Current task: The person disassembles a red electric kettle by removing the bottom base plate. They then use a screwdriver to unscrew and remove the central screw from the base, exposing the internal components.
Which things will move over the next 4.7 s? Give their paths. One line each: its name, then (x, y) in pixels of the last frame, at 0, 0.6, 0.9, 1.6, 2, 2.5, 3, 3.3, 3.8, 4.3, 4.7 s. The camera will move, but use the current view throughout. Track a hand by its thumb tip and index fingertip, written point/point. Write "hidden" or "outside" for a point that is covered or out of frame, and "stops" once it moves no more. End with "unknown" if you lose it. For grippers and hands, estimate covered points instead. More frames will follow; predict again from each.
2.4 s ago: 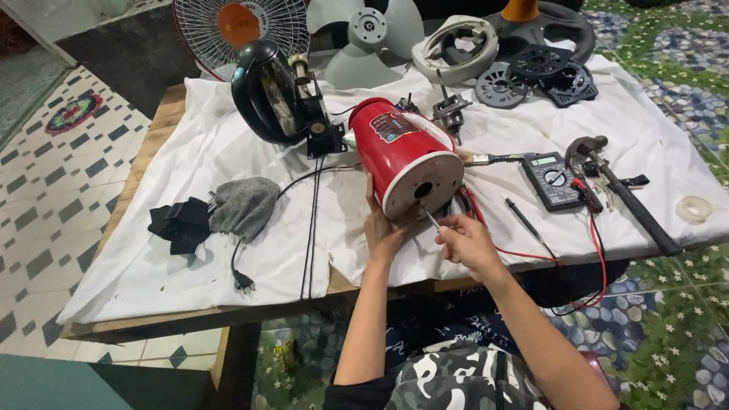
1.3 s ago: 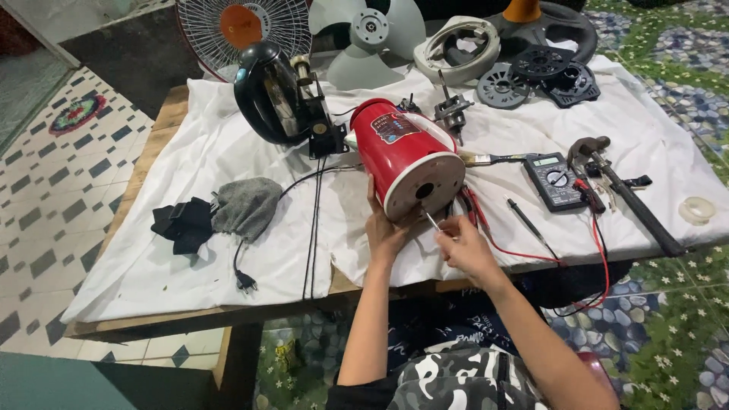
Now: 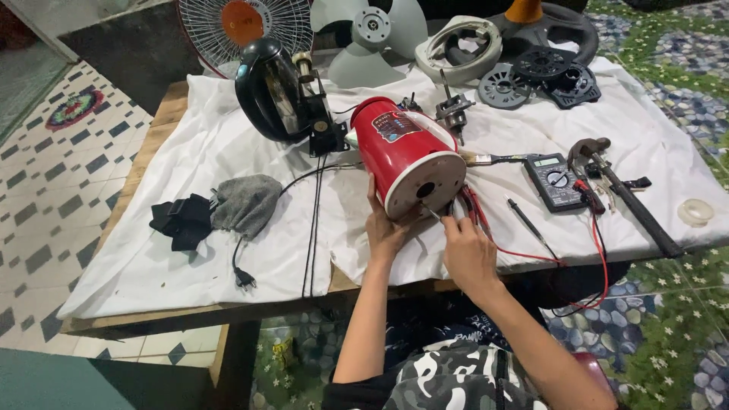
right hand: (448, 229)/(446, 223) (436, 247)/(444, 222) (453, 230)/(450, 221) (447, 239)/(448, 226) (443, 238)/(446, 224) (450, 236)/(447, 224) (451, 252)/(442, 232) (454, 238)/(451, 220) (447, 246)/(451, 228) (444, 232)/(445, 225) (447, 246)/(445, 228)

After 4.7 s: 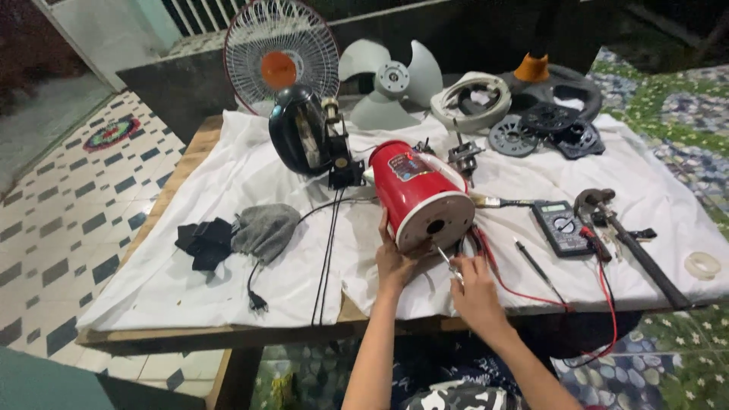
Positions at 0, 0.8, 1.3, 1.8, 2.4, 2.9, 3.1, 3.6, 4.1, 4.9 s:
small silver screwdriver: (450, 263) (450, 266) (449, 259) (452, 263) (453, 260) (455, 259) (454, 262) (451, 259) (457, 252) (471, 253)
right hand: (454, 281)/(453, 263) (454, 284)/(458, 266) (452, 267)/(457, 258) (462, 279)/(452, 259) (455, 274)/(459, 261) (464, 275)/(461, 258) (455, 273)/(455, 264) (456, 270)/(459, 262) (457, 262)/(454, 250) (473, 262)/(469, 250)

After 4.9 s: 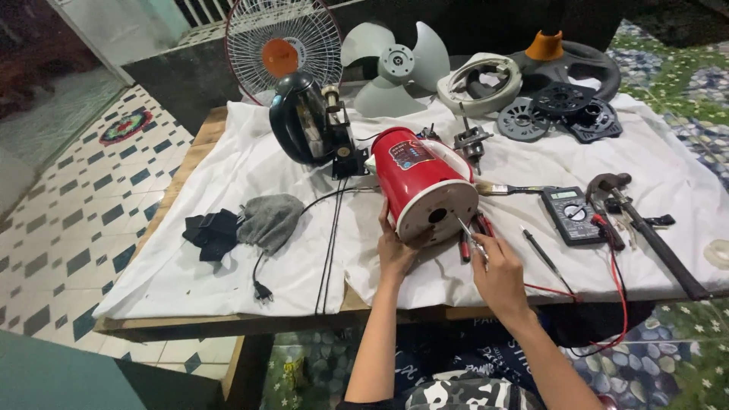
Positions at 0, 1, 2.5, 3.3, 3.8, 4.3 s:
small silver screwdriver: (474, 240) (470, 232) (467, 228) stops
left hand: (434, 232)/(385, 197) (428, 232)/(389, 201) (437, 209)/(429, 170) (433, 212)/(425, 169) stops
right hand: (476, 250)/(472, 237) (472, 243)/(470, 232) (469, 239)/(471, 230) (472, 233)/(473, 229) (471, 240)/(476, 228) (477, 227)/(469, 232)

